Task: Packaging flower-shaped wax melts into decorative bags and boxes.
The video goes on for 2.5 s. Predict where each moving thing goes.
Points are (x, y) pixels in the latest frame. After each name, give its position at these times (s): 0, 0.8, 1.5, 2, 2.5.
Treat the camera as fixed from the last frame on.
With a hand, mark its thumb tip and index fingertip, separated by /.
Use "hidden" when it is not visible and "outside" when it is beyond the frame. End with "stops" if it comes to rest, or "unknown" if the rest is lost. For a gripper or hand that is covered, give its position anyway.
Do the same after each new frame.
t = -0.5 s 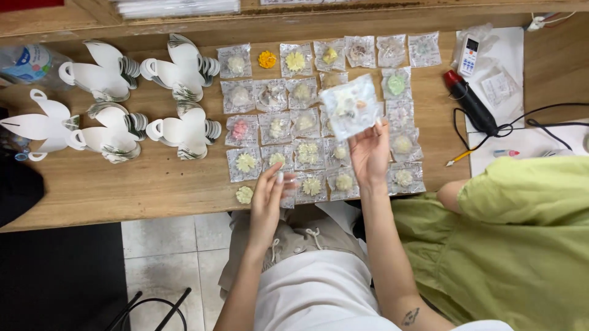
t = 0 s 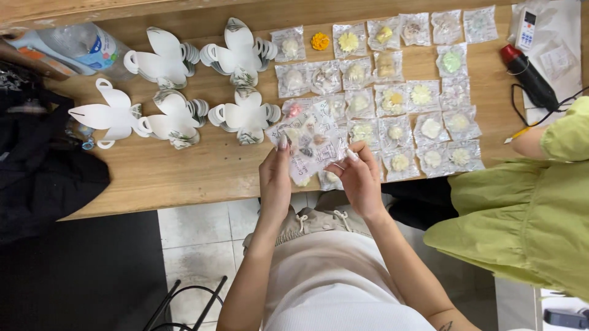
bagged white wax melt with dark decorations: (311, 144) (299, 174) (425, 84) (406, 65) (401, 66)
left hand: (282, 147)/(298, 149) (279, 166)/(292, 173) (299, 182)/(306, 172) (305, 191)/(308, 182) (313, 182)/(315, 176)
right hand: (353, 156)/(349, 153) (310, 180)/(311, 170) (431, 83)/(436, 84) (409, 66)/(421, 62) (442, 80)/(445, 73)

